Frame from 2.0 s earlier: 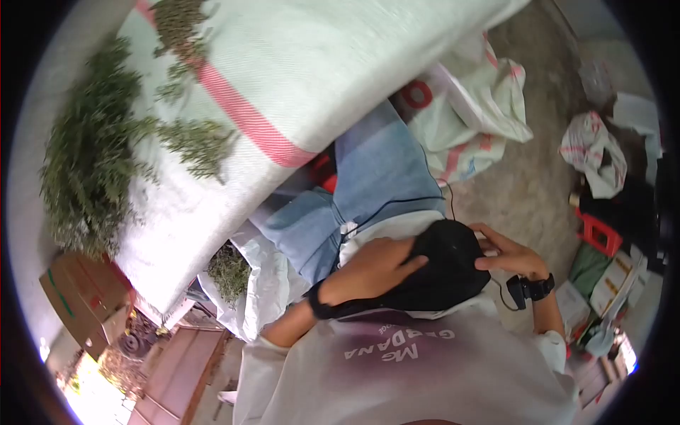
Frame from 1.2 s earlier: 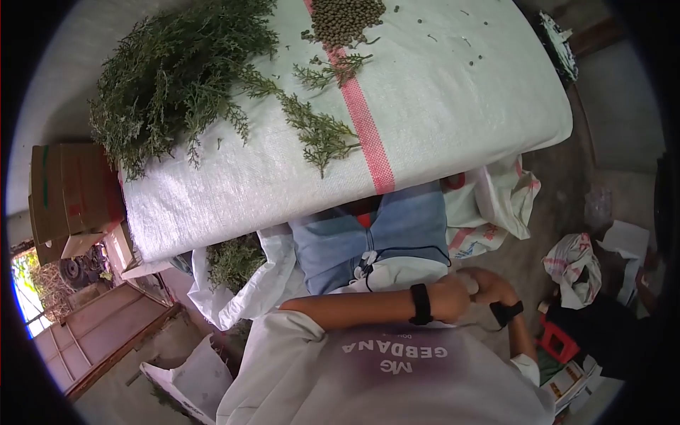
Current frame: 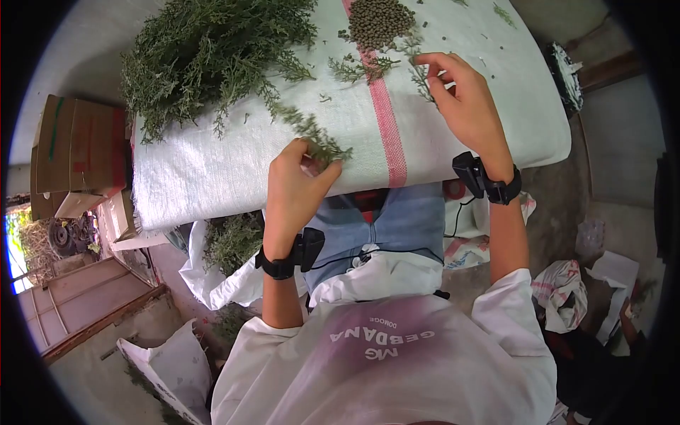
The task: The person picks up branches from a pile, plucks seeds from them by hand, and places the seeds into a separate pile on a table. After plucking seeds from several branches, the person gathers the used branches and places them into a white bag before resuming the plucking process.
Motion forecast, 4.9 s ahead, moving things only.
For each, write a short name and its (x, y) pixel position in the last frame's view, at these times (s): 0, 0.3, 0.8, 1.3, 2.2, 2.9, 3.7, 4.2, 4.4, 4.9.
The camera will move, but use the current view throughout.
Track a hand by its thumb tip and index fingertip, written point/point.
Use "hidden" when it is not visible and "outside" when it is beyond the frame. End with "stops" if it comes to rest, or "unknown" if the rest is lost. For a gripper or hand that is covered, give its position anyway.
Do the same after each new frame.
green cypress branch: (316, 136) (333, 127) (349, 121) (333, 92) (343, 98) (331, 85) (318, 105) (328, 109) (325, 107) (322, 102)
small bunch of cypress sprigs: (361, 69) (361, 69) (364, 49) (398, 37) (391, 68) (382, 66) (355, 119) (357, 120) (357, 114) (353, 99)
left hand: (334, 163)/(320, 161) (347, 165)/(333, 147) (359, 142)/(333, 113) (346, 67)/(348, 65) (362, 54)/(355, 63) (356, 35)/(365, 37) (347, 66)/(352, 70) (349, 69)/(352, 72) (342, 62)/(346, 66) (326, 55)/(329, 58)
right hand: (434, 80)/(418, 63) (415, 60)/(403, 45) (375, 57)/(373, 39) (391, 43)/(380, 36) (366, 79)/(363, 72) (372, 46)/(359, 79) (360, 47)/(358, 45) (354, 50)/(350, 48) (357, 34)/(351, 36) (340, 46)/(333, 44)

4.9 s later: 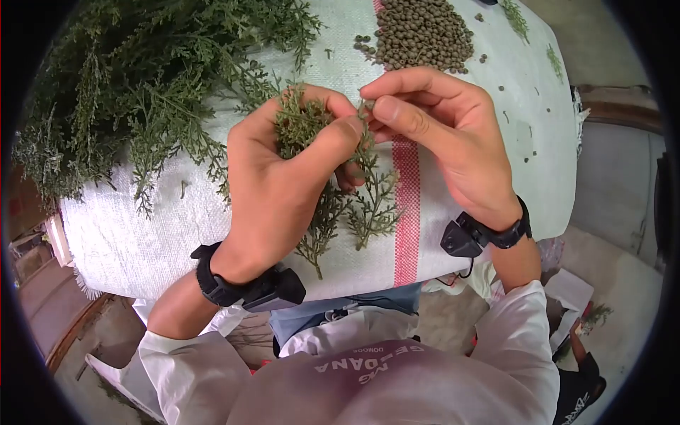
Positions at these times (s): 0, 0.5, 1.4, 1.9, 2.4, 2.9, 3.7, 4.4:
green cypress branch: (313, 178) (307, 180) (308, 177) (310, 178) (311, 170) (352, 151) (310, 180) (312, 193)
small bunch of cypress sprigs: (372, 191) (363, 194) (364, 191) (377, 186) (377, 174) (470, 179) (469, 201) (463, 205)
left hand: (351, 120)/(353, 122) (345, 119)/(345, 119) (348, 122)/(346, 119) (354, 115)/(355, 113) (351, 115)/(359, 102) (358, 121)/(376, 55) (349, 108)/(356, 70) (347, 102)/(369, 90)
right hand: (387, 106)/(367, 88) (387, 110)/(366, 93) (380, 118)/(366, 101) (389, 115)/(376, 95) (411, 90)/(395, 81) (430, 106)/(400, 102) (428, 121)/(396, 121) (398, 162)/(382, 172)

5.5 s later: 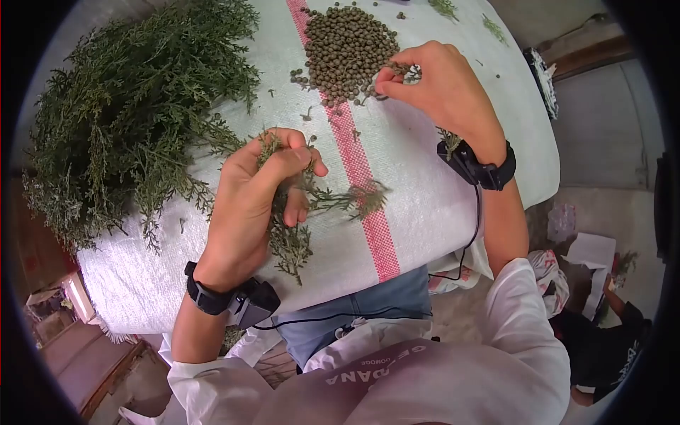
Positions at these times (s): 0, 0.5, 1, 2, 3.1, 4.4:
green cypress branch: (284, 210) (285, 208) (268, 203) (259, 205) (265, 199) (308, 175)
small bunch of cypress sprigs: (430, 112) (423, 113) (417, 140) (371, 181) (372, 176) (392, 148)
left hand: (298, 149)/(302, 150) (299, 149)/(302, 152) (289, 157)/(286, 152) (277, 154)/(278, 152) (281, 151)/(278, 151) (279, 126)/(304, 107)
right hand: (387, 85)/(391, 75) (389, 91)/(395, 79) (348, 112)/(341, 103) (308, 153)/(305, 146) (310, 160)/(305, 149) (321, 141)/(315, 130)

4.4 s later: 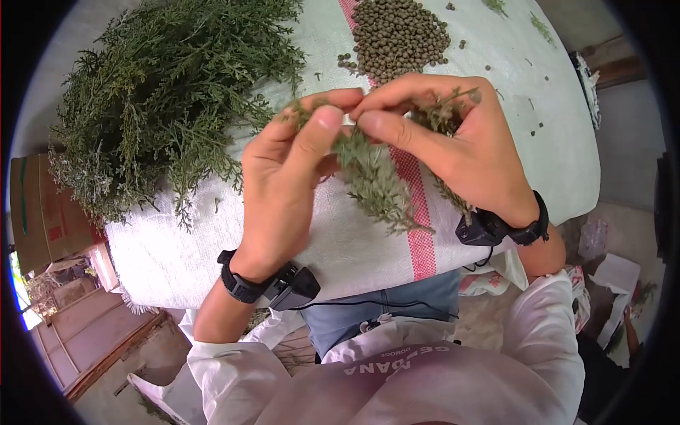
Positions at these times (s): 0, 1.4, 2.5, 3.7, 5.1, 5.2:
green cypress branch: (356, 165) (343, 184) (350, 182) (334, 193) (325, 197) (325, 199)
small bunch of cypress sprigs: (446, 143) (464, 135) (469, 120) (472, 132) (429, 159) (427, 159)
left hand: (329, 110)/(354, 92) (270, 88)/(302, 128) (330, 119)/(348, 118) (337, 133)/(341, 132) (328, 133)/(328, 129) (326, 132)/(329, 130)
right hand: (372, 129)/(366, 117) (438, 67)/(420, 82) (408, 88)/(396, 84) (400, 128)/(398, 120) (365, 135)/(360, 118) (363, 137)/(358, 120)

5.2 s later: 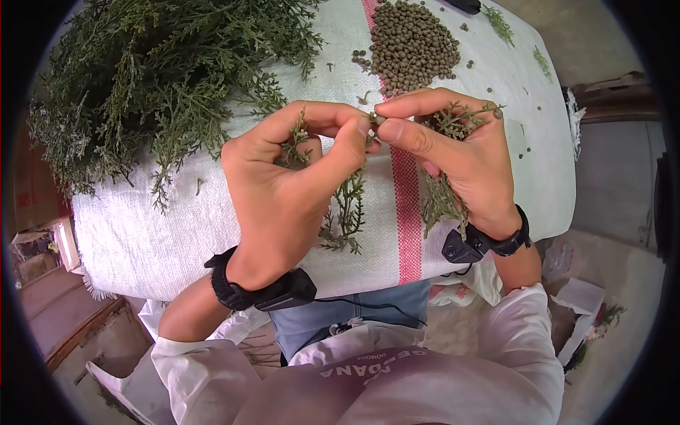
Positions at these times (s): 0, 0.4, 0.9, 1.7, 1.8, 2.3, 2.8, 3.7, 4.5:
green cypress branch: (338, 191) (337, 193) (340, 189) (335, 193) (334, 192) (334, 187) (327, 177) (341, 199) (324, 195)
small bunch of cypress sprigs: (447, 165) (435, 166) (439, 164) (435, 172) (434, 171) (439, 169) (450, 117) (427, 62) (460, 136)
left hand: (353, 121)/(352, 119) (353, 121)/(355, 120) (358, 120)/(357, 119) (350, 125)/(351, 124) (349, 129)/(352, 126) (357, 124)/(360, 121) (324, 116)/(367, 106) (365, 124)/(375, 124) (338, 107)/(348, 110)
right hand: (388, 133)/(383, 115) (385, 129)/(376, 112) (386, 122)/(377, 105) (380, 130)/(371, 118) (380, 130)/(371, 118) (384, 126)/(375, 113) (468, 48)/(432, 39) (392, 45)/(392, 32) (400, 80)/(396, 67)

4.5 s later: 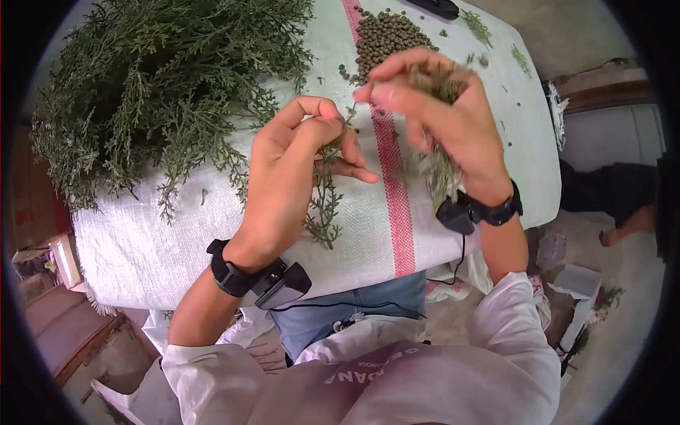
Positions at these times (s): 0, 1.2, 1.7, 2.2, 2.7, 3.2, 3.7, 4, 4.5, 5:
green cypress branch: (323, 197) (324, 182) (322, 183) (326, 185) (318, 186) (323, 186) (326, 190) (324, 189) (321, 184) (328, 182)
small bunch of cypress sprigs: (438, 138) (401, 163) (402, 164) (402, 165) (401, 168) (405, 168) (392, 170) (385, 169) (400, 165) (408, 161)
right hand: (384, 94)/(380, 82) (358, 125)/(348, 113) (357, 128)/(349, 117) (357, 128)/(351, 119) (358, 131)/(355, 114) (360, 131)/(355, 119) (357, 138)/(359, 126) (362, 132)/(354, 114) (360, 122)/(354, 110) (365, 117)/(350, 110)

